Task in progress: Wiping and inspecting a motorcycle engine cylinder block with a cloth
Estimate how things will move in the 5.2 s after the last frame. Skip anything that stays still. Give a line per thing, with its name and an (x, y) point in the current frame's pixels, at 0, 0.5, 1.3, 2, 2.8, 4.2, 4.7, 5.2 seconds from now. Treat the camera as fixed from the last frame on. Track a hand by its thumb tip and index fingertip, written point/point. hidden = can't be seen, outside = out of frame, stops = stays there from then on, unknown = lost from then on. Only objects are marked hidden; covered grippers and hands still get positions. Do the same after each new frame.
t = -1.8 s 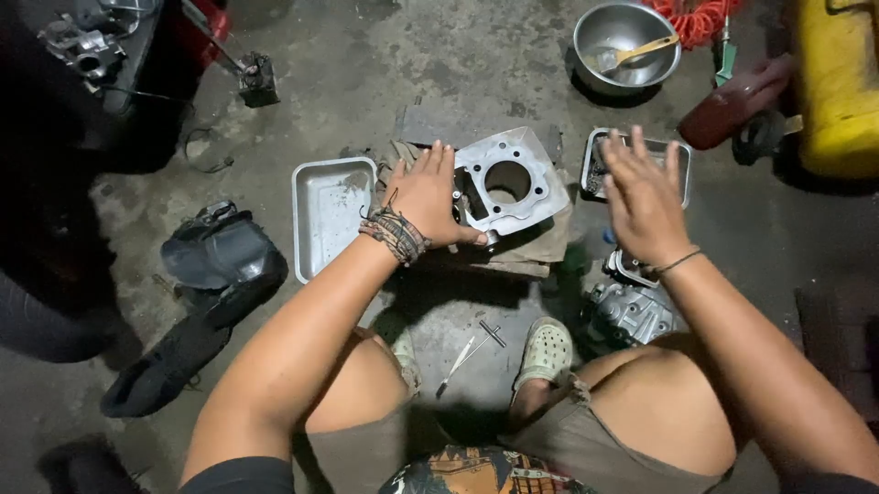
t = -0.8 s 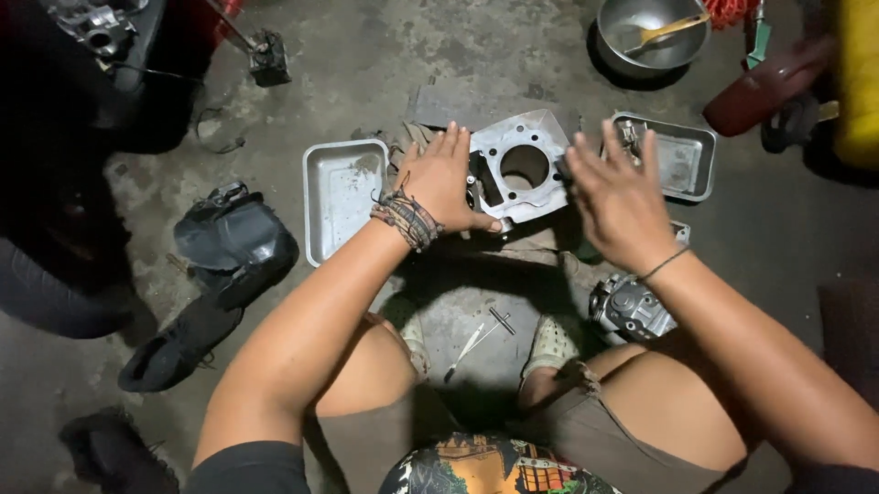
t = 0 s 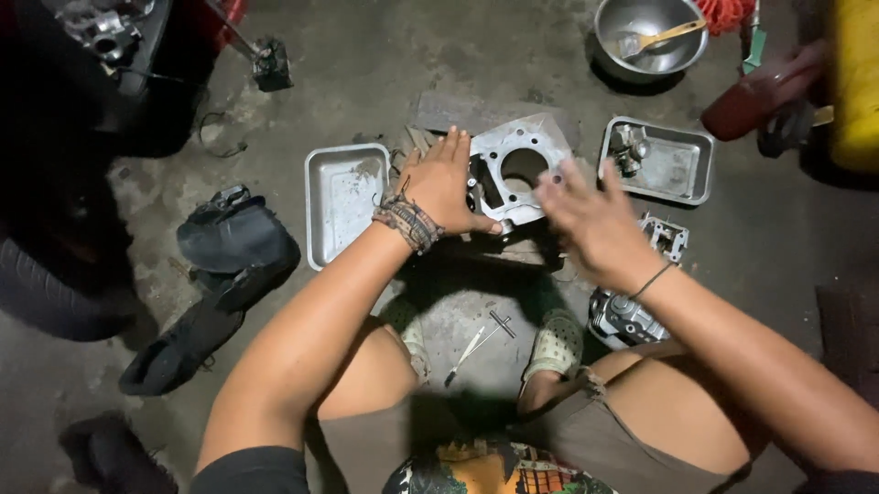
left hand: (498, 228)/(461, 133) (501, 229)/(462, 133) (508, 211)/(459, 127) (506, 215)/(456, 132) (506, 212)/(455, 127) (497, 223)/(457, 131) (495, 222)/(458, 132) (485, 228)/(457, 137)
right hand: (574, 239)/(538, 192) (589, 194)/(569, 154) (569, 191)/(549, 149) (548, 168)/(535, 132) (549, 170)/(531, 126) (534, 233)/(509, 196) (506, 193)/(489, 157) (525, 192)/(501, 155)

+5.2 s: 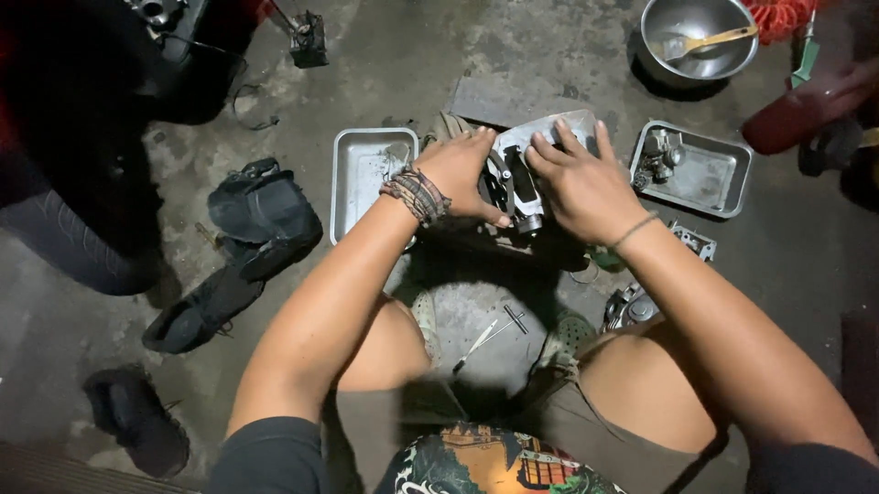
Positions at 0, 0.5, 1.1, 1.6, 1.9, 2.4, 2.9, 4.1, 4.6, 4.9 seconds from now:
left hand: (511, 222)/(490, 130) (507, 219)/(489, 127) (507, 219)/(487, 127) (508, 223)/(487, 129) (528, 210)/(499, 115) (533, 197)/(509, 132) (532, 202)/(509, 138) stops
right hand: (554, 190)/(533, 151) (527, 164)/(504, 129) (548, 211)/(520, 185) (578, 212)/(546, 179) (620, 226)/(592, 166) (612, 208)/(568, 170) (600, 216)/(560, 176) (617, 198)/(601, 164) (606, 208)/(592, 163) (609, 209)/(587, 157)

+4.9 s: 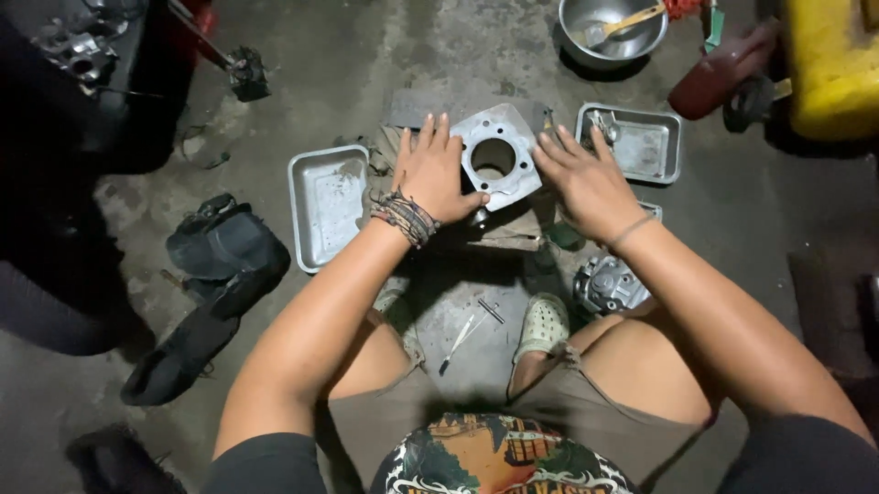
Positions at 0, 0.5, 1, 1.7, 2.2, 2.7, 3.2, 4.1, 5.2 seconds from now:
small grey abrasive pad: hidden hidden (542, 149) (549, 149) (546, 148) (544, 152) (562, 161) (557, 138) (545, 127)
left hand: (485, 198)/(454, 142) (487, 197)/(454, 139) (524, 197)/(474, 120) (513, 214)/(483, 124) (514, 211)/(483, 118) (511, 213)/(483, 120) (512, 211)/(484, 116) stops
right hand: (564, 193)/(535, 147) (568, 198)/(544, 153) (539, 161)/(541, 154) (538, 162)/(549, 157) (536, 161)/(543, 159) (537, 172)/(545, 168) (560, 140)/(568, 134) (541, 136)/(556, 136) (530, 128)/(547, 123)

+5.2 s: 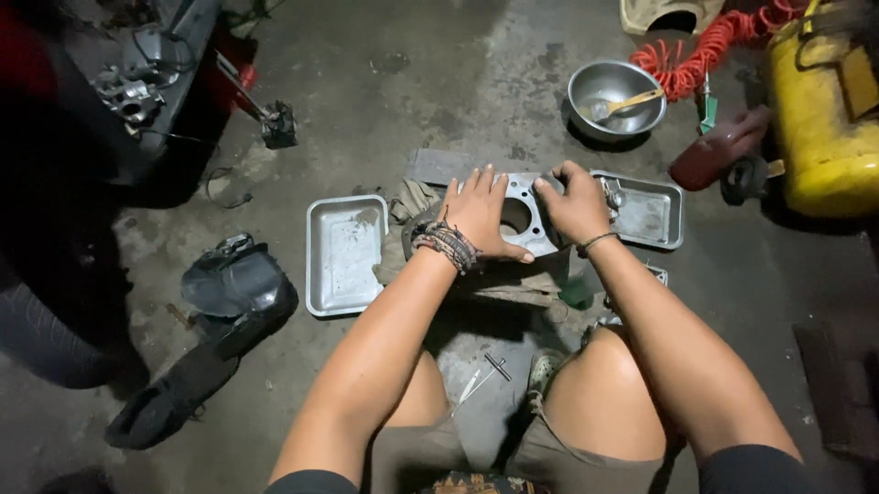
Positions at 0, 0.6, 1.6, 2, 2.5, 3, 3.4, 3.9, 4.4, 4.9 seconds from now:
small grey abrasive pad: (552, 184) (546, 189) (553, 191) (552, 188) (551, 189) (552, 186) (543, 215) (558, 220) (546, 194) (549, 180)
left hand: (529, 259)/(500, 175) (513, 215)/(496, 188) (497, 209)/(492, 192) (496, 205)/(492, 189) (488, 197)/(489, 190) (496, 202)/(489, 186) (495, 195)/(493, 179) (495, 209)/(491, 179) (516, 203)/(500, 180) (540, 228)/(507, 166)
right hand: (539, 184)/(554, 180) (532, 189)/(546, 182) (536, 193)/(548, 189) (536, 191)/(547, 188) (534, 193)/(545, 189) (537, 188)/(546, 185) (541, 195)/(543, 202) (559, 202)/(563, 202) (540, 208)/(550, 196) (533, 186)/(541, 184)

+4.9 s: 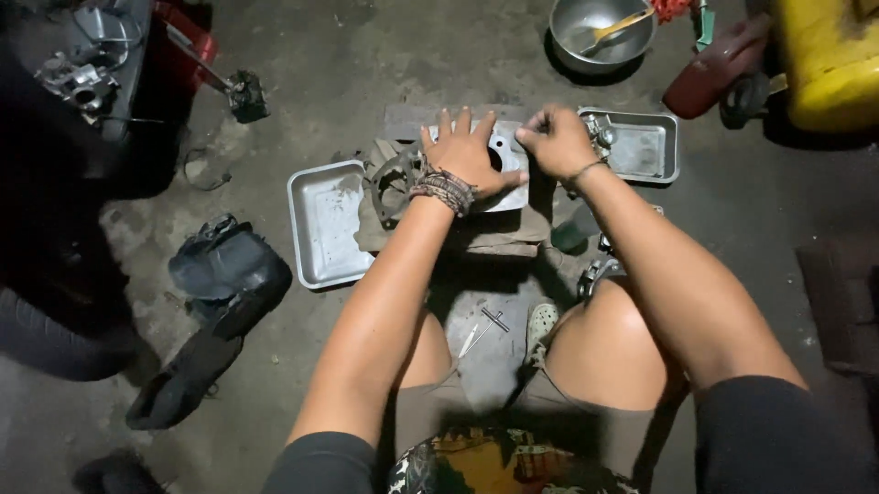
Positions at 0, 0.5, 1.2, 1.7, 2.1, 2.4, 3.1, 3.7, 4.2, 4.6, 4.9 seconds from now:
small grey abrasive pad: (536, 128) (536, 140) (541, 127) (543, 122) (526, 124) (527, 115) (535, 105) (528, 118) (546, 113) (541, 133) (547, 133)
left hand: (527, 179)/(490, 116) (524, 191)/(493, 115) (525, 190)/(490, 113) (521, 194)/(490, 114) (522, 196)/(483, 119) (529, 195)/(458, 115) (517, 197)/(462, 112) (521, 197)/(465, 113) (520, 196)/(465, 115) (510, 201)/(462, 114) (507, 208)/(461, 116)
right hand: (520, 135)/(528, 133) (528, 147)/(531, 149) (534, 113)/(544, 110) (546, 110)/(559, 108) (516, 121)/(529, 117) (520, 118)/(535, 111) (536, 104)/(543, 99) (525, 116)/(538, 110) (538, 110)/(555, 104) (539, 127)/(549, 123) (552, 120)/(566, 118)

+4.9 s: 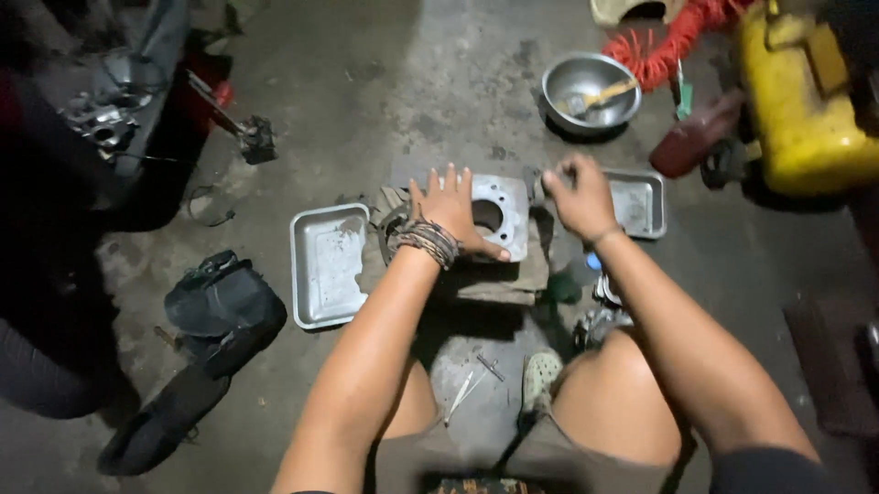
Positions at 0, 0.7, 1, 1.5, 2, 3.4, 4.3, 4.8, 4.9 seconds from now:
small grey abrasive pad: (541, 188) (575, 195) (539, 199) (526, 213) (538, 206) (541, 204) (542, 211) (524, 203) (544, 205)
left hand: (505, 257)/(463, 171) (496, 262)/(458, 164) (512, 254)/(446, 165) (504, 251)/(450, 170) (505, 253)/(460, 170) (499, 258)/(461, 172) (504, 251)/(455, 175) stops
right hand: (546, 177)/(559, 175) (568, 198)/(582, 198) (546, 192)/(559, 189) (520, 207)/(530, 205) (544, 200)/(556, 194) (547, 196)/(561, 192) (548, 202)/(565, 207) (524, 206)/(543, 210) (555, 195)/(568, 200)

